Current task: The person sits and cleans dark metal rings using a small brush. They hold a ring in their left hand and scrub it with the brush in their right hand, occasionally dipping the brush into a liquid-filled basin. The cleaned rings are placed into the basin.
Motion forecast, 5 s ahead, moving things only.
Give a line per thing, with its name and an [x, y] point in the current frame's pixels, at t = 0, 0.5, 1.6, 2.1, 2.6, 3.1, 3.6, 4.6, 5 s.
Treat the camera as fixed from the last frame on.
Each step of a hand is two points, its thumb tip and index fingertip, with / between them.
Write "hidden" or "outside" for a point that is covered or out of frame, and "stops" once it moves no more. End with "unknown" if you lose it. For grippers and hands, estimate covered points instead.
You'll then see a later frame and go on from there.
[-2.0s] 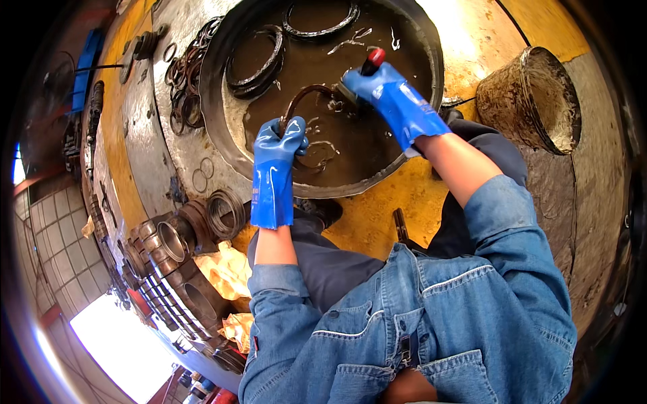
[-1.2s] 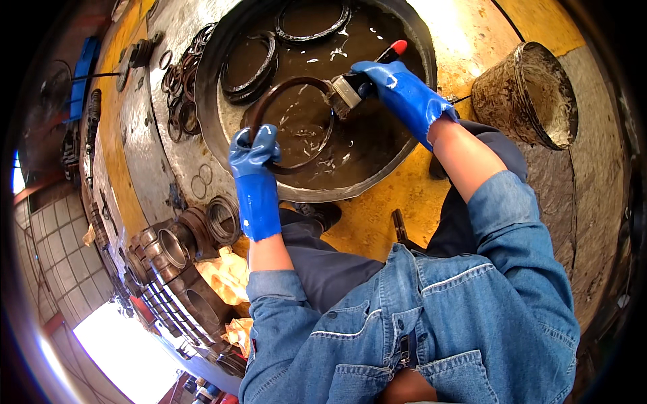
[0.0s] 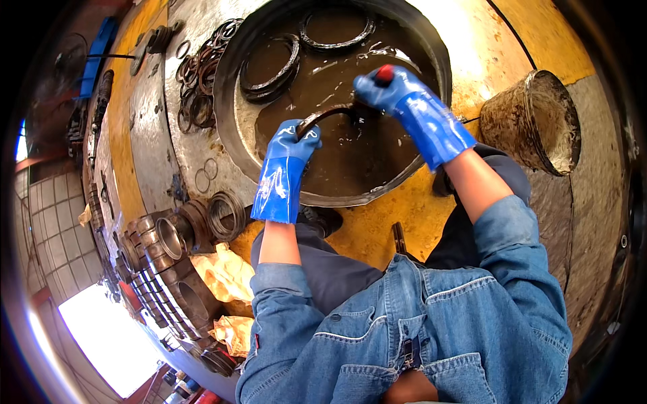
paintbrush with red-tipped black handle: [372, 91] [356, 84] [354, 79] [338, 73] [359, 113] [343, 120] [336, 113] [346, 111] [346, 137]
large dark metal ring: [329, 129] [310, 120] [316, 124] [307, 122] [299, 119] [291, 117] [311, 125] [317, 123] [315, 121]
left hand: [319, 129]/[315, 130] [311, 131]/[303, 125] [287, 118]/[297, 111] [278, 123]/[288, 112] [269, 124]/[277, 110] [256, 124]/[268, 107] [290, 123]/[303, 113] [300, 122]/[307, 113] [295, 123]/[301, 111]
right hand: [354, 90]/[365, 91] [342, 83]/[348, 100] [345, 77]/[346, 94] [327, 71]/[324, 82] [353, 107]/[354, 126] [332, 125]/[335, 122] [342, 113]/[328, 97] [346, 110]/[343, 102] [343, 143]/[331, 138]

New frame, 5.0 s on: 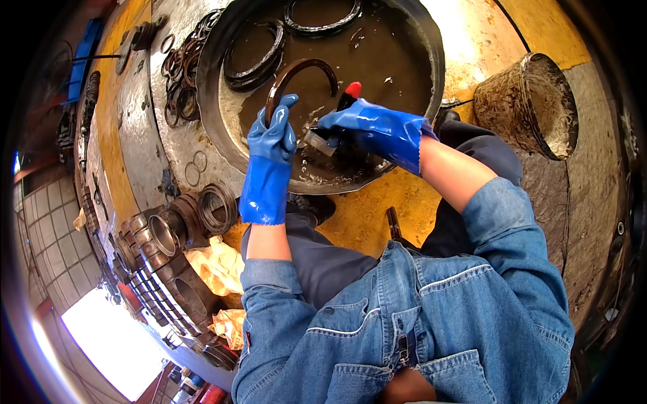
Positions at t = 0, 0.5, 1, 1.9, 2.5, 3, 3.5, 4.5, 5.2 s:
paintbrush with red-tipped black handle: [334, 121] [347, 93] [348, 108] [346, 61] [351, 86] [336, 109] [326, 99] [371, 76] [340, 109]
large dark metal ring: [301, 106] [266, 96] [305, 117] [294, 108] [286, 107] [295, 101] [304, 110] [334, 128] [306, 110]
left hand: [280, 110]/[287, 97] [221, 119]/[234, 97] [281, 111]/[269, 96] [285, 112]/[280, 106] [262, 107]/[261, 98] [269, 100]/[280, 94] [277, 102]/[291, 98] [327, 130]/[334, 120] [304, 108]/[297, 101]
right hand: [332, 128]/[319, 123] [328, 92]/[342, 106] [350, 111]/[347, 102] [333, 57]/[330, 59] [337, 89]/[349, 105] [326, 114]/[334, 112] [329, 93]/[315, 81] [361, 75]/[375, 78] [333, 113]/[340, 111]

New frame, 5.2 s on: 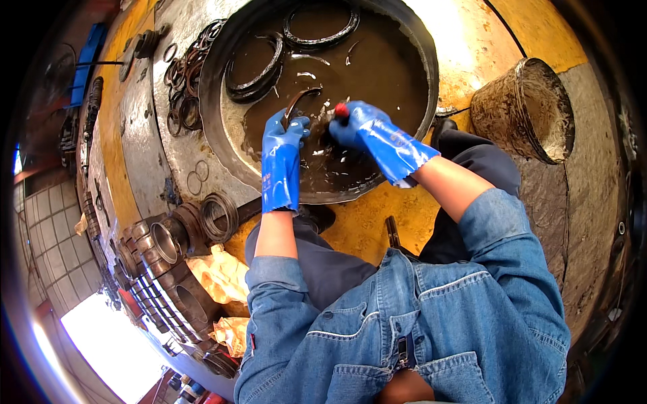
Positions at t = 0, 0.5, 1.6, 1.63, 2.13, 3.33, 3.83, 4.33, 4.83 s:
paintbrush with red-tipped black handle: [339, 120] [322, 97] [345, 107] [344, 108] [337, 80] [327, 109] [335, 94] [326, 130] [340, 106]
large dark metal ring: [305, 121] [311, 130] [288, 125] [285, 124] [290, 122] [290, 122] [287, 123] [282, 116] [282, 103]
left hand: [304, 119]/[297, 112] [289, 125]/[287, 113] [264, 124]/[265, 112] [261, 123]/[262, 111] [267, 123]/[270, 109] [265, 122]/[272, 107] [260, 124]/[269, 108] [254, 123]/[260, 107] [237, 128]/[244, 108]
right hand: [332, 124]/[339, 122] [305, 101]/[305, 98] [331, 118]/[338, 123] [328, 125]/[337, 128] [323, 86]/[326, 87] [333, 108]/[316, 95] [330, 101]/[324, 91] [316, 133]/[314, 140] [321, 99]/[333, 113]

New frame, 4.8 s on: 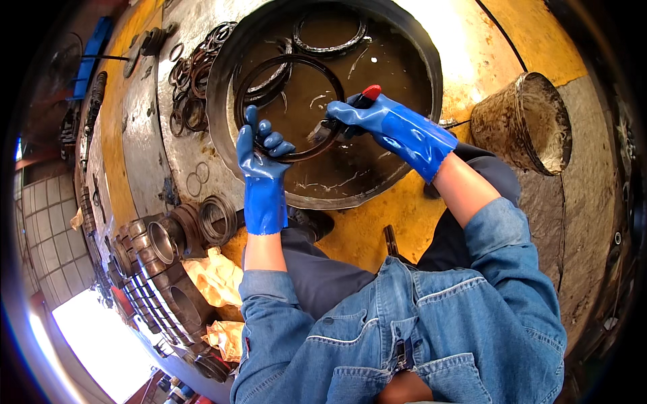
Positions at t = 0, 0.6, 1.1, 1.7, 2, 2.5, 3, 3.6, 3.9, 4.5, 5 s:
paintbrush with red-tipped black handle: [346, 113] [337, 137] [329, 110] [353, 97] [345, 128] [332, 96] [340, 138] [337, 124] [326, 113] [332, 138] [333, 126]
large dark metal ring: [289, 107] [320, 132] [304, 138] [296, 127] [286, 125] [301, 128] [290, 121] [292, 121] [302, 131] [303, 123] [306, 124]
left hand: [243, 129]/[250, 110] [321, 145]/[326, 121] [283, 128]/[284, 122] [269, 126]/[272, 115] [260, 127]/[261, 116] [278, 126]/[282, 116] [271, 123]/[272, 111] [266, 121]/[270, 109] [277, 126]/[282, 117] [283, 127]/[285, 113] [288, 126]/[289, 114]
right hand: [328, 106]/[339, 120] [344, 129]/[339, 127] [312, 118]/[307, 108] [346, 95]/[354, 108] [341, 131]/[350, 145] [322, 97]/[318, 88] [337, 145]/[336, 143] [331, 127]/[333, 124] [329, 106]/[306, 97] [324, 141]/[327, 146] [331, 130]/[336, 122]

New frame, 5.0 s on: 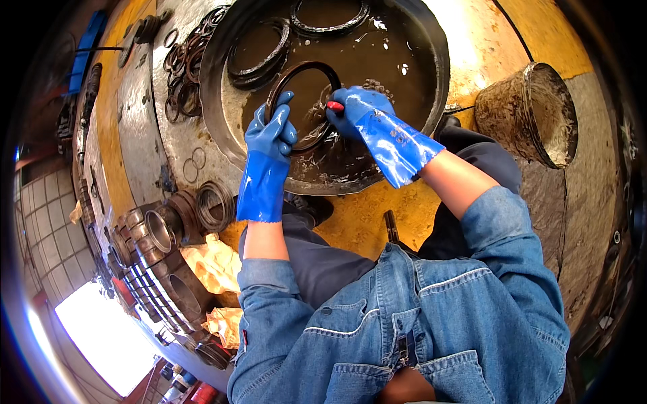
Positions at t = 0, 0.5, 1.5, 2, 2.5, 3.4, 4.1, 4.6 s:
paintbrush with red-tipped black handle: [333, 109] [333, 88] [342, 101] [338, 111] [316, 91] [332, 123] [324, 95] [335, 105]
large dark metal ring: [304, 107] [306, 109] [283, 85] [323, 118] [301, 122] [280, 105] [295, 113] [282, 108]
left hand: [285, 109]/[287, 97] [288, 108]/[291, 98] [251, 104]/[259, 91] [326, 125]/[317, 102] [274, 108]/[278, 103] [261, 107]/[262, 96] [267, 110]/[277, 100] [252, 111]/[263, 98]
right hand: [331, 113]/[335, 105] [332, 92]/[331, 82] [325, 104]/[335, 107] [349, 111]/[348, 103] [301, 97]/[296, 91] [329, 115]/[338, 129] [324, 100]/[306, 84] [327, 117]/[326, 113]

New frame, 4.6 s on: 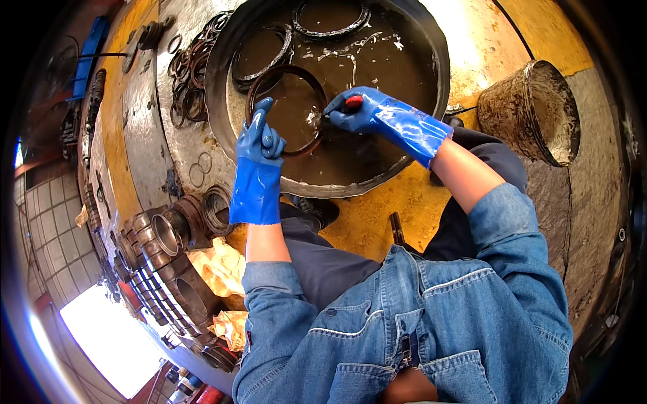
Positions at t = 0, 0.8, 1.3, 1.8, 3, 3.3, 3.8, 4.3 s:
paintbrush with red-tipped black handle: [340, 108] [336, 107] [347, 90] [350, 93] [316, 107] [327, 80] [400, 33] [401, 32]
large dark metal ring: [287, 111] [306, 109] [303, 109] [300, 95] [333, 114] [351, 117] [330, 112] [132, 61]
left hand: [258, 114]/[268, 101] [285, 112]/[292, 102] [257, 105]/[290, 99] [293, 108]/[306, 110] [357, 138]/[357, 134] [374, 159]/[373, 154] [364, 149]/[357, 147] [164, 60]/[156, 58]
right hand: [332, 119]/[331, 115] [340, 113]/[337, 104] [340, 99]/[344, 101] [341, 97]/[346, 103] [307, 113]/[302, 110] [318, 81]/[322, 79] [392, 26]/[396, 27] [390, 30]/[394, 36]

